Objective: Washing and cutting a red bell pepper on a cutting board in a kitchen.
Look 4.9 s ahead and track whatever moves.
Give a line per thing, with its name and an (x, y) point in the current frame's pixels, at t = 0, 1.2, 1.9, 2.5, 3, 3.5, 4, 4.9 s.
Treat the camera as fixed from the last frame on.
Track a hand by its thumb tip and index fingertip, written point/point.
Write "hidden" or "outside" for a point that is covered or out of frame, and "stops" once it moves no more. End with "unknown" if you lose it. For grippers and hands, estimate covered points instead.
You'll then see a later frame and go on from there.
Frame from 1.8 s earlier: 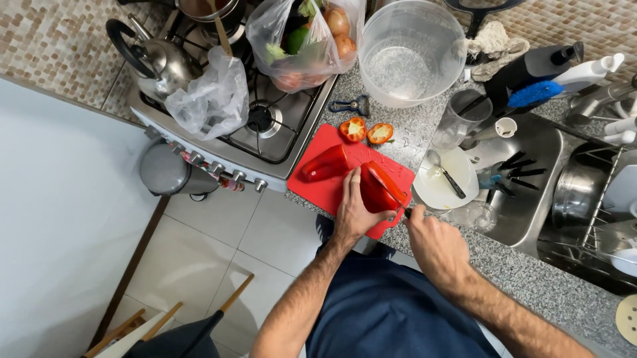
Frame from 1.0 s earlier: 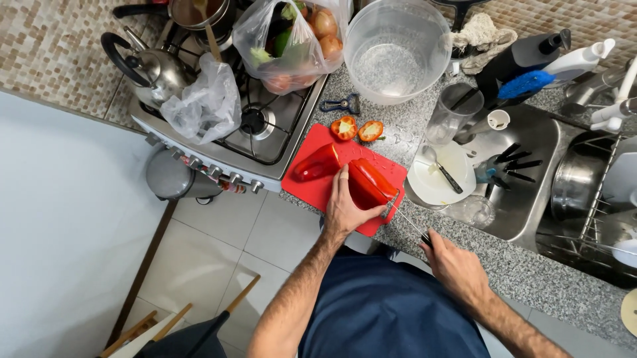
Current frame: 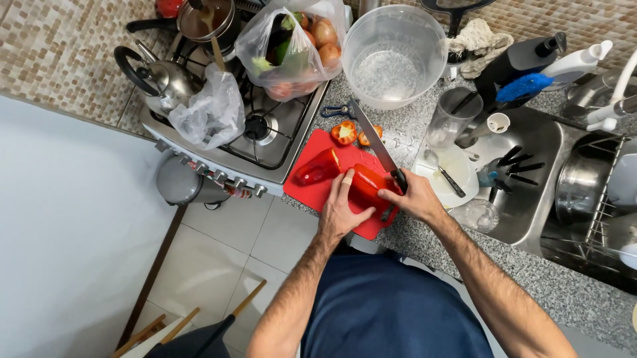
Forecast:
large black-handled kitchen knife: (379, 147) (404, 160) (435, 241) (438, 232) (438, 240) (430, 204) (414, 212) (390, 192)
red bell pepper: (370, 187) (374, 185) (380, 183) (387, 177) (384, 176) (382, 189) (369, 186) (369, 183)
left hand: (375, 210)/(353, 168) (388, 211)/(368, 162) (393, 206)/(372, 158) (400, 197)/(381, 153) (391, 203)/(388, 151) (383, 208)/(368, 176) (369, 206)/(353, 174) (367, 204)/(352, 172)
right hand: (380, 193)/(393, 183) (416, 196)/(428, 202) (448, 270)/(464, 276) (457, 263)/(470, 271) (467, 277)/(482, 295) (449, 242)/(457, 249) (431, 242)/(442, 248) (405, 220)/(416, 223)

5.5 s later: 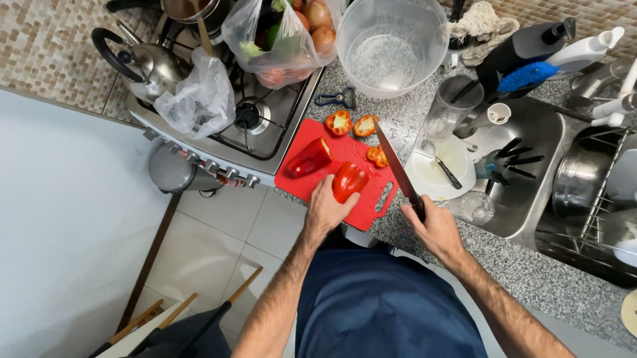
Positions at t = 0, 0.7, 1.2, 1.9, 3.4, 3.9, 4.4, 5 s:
large black-handled kitchen knife: (399, 171) (387, 140) (389, 134) (378, 128) (411, 206) (413, 197) (407, 194) (408, 191)
red bell pepper: (349, 182) (364, 195) (367, 193) (371, 184) (372, 180) (380, 177) (374, 179) (381, 175)
left hand: (358, 196)/(338, 178) (384, 193)/(355, 178) (367, 190)/(360, 179) (351, 183)/(355, 165) (384, 208)/(353, 156) (378, 206)/(365, 157) (379, 207)/(360, 153) (378, 207)/(368, 160)
right hand: (402, 209)/(416, 213) (369, 194)/(379, 174) (373, 191)/(392, 180) (384, 178)/(392, 166) (435, 246)/(442, 249) (434, 234)/(439, 239) (430, 228)/(435, 236) (426, 221)/(432, 229)

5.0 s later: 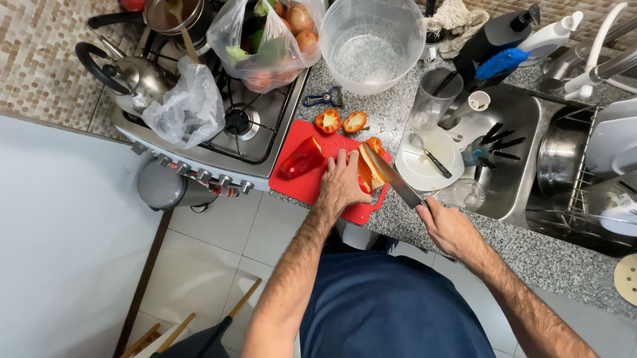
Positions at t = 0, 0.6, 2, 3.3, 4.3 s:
large black-handled kitchen knife: (397, 182) (390, 176) (388, 191) (373, 176) (383, 136)
left hand: (369, 200)/(356, 155) (369, 196)/(354, 154) (366, 196)/(354, 149) (373, 199)/(345, 145) (355, 156)/(351, 151)
right hand: (416, 208)/(423, 217) (407, 199)/(416, 208) (399, 220)/(407, 228) (391, 207)/(395, 215) (381, 182)/(394, 178)

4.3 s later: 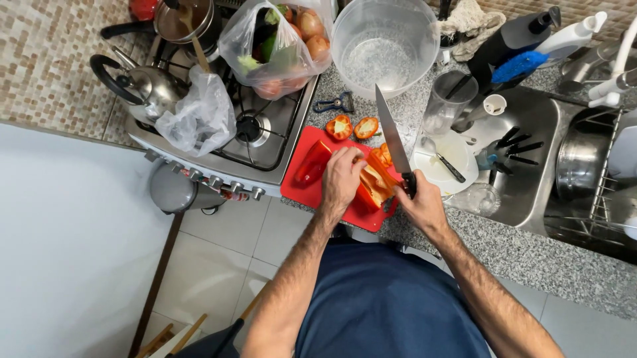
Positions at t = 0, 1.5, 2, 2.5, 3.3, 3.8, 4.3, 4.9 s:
large black-handled kitchen knife: (394, 142) (408, 136) (413, 142) (416, 143) (403, 215) (389, 203) (391, 215) (393, 223)
pepper pith scrap: (359, 160) (231, 117) (235, 124) stops
left hand: (366, 163)/(363, 159) (224, 123)/(224, 118) (368, 189)/(351, 162) (365, 192)/(348, 163) (363, 192)/(347, 165) (358, 184)/(349, 166) (360, 190)/(347, 167) (368, 189)/(350, 169)
right hand: (393, 189)/(406, 185) (400, 181)/(410, 181) (399, 189)/(410, 188) (406, 191)/(421, 188) (423, 247)/(426, 249) (405, 238)/(410, 242) (410, 255)/(418, 253) (408, 256)/(417, 245)

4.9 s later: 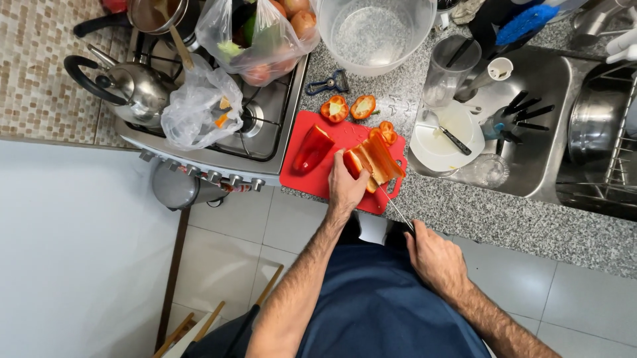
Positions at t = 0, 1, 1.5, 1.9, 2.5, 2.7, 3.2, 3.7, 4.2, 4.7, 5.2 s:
large black-handled kitchen knife: (393, 205) (390, 199) (390, 197) (387, 191) (381, 182) (383, 186) (412, 213) (455, 190) (454, 191) (471, 216) (477, 213)
red bell pepper: (374, 163) (373, 162) (372, 161) (371, 161) (373, 160) (381, 158) (393, 157) (393, 157) (395, 157) (402, 158) (407, 160)
left hand: (365, 171)/(346, 151) (365, 170)/(346, 151) (364, 172)/(346, 152) (364, 173)/(345, 152) (358, 173)/(344, 153) (356, 174)/(343, 153) (342, 176)/(331, 156) (345, 173)/(336, 160) (376, 171)/(371, 157) (386, 176)/(393, 135) (397, 182)/(391, 143)
right hand: (410, 238)/(419, 227) (404, 231)/(411, 217) (404, 229)/(413, 215) (402, 220)/(414, 216) (402, 217)/(408, 214) (403, 223)/(411, 222) (439, 252)/(452, 252) (475, 229)/(480, 236) (483, 222)/(490, 231) (506, 232)/(507, 257) (510, 227)/(512, 252)

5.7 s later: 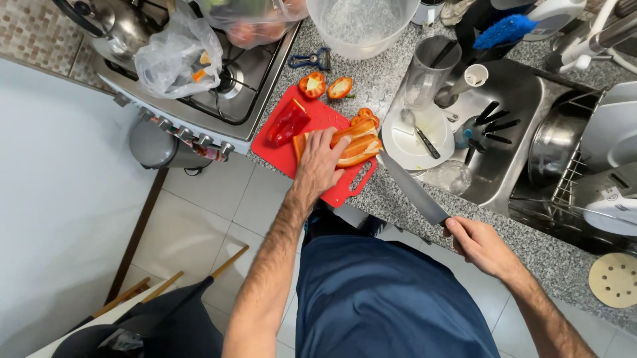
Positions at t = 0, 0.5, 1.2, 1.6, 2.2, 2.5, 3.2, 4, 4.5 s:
large black-handled kitchen knife: (421, 199) (419, 200) (431, 208) (433, 207) (414, 203) (410, 200) (410, 191) (414, 186) (419, 190)
red bell pepper: (356, 144) (363, 149) (371, 151) (372, 147) (351, 147) (346, 150) (355, 150) stops
left hand: (341, 172)/(347, 140) (342, 174)/(345, 159) (348, 162)/(351, 160) (343, 148)/(345, 146) (341, 146)/(336, 155) (341, 148)/(336, 157) (359, 163)/(349, 162) (357, 159)/(356, 165) (354, 154)/(348, 156)
right hand: (450, 222)/(451, 244) (447, 225)/(457, 235) (464, 237)/(465, 250) (467, 239)/(469, 249) (443, 241)/(453, 233) (436, 233)/(450, 225) (433, 219)/(441, 212) (436, 212)/(443, 206) (450, 216)/(453, 207)

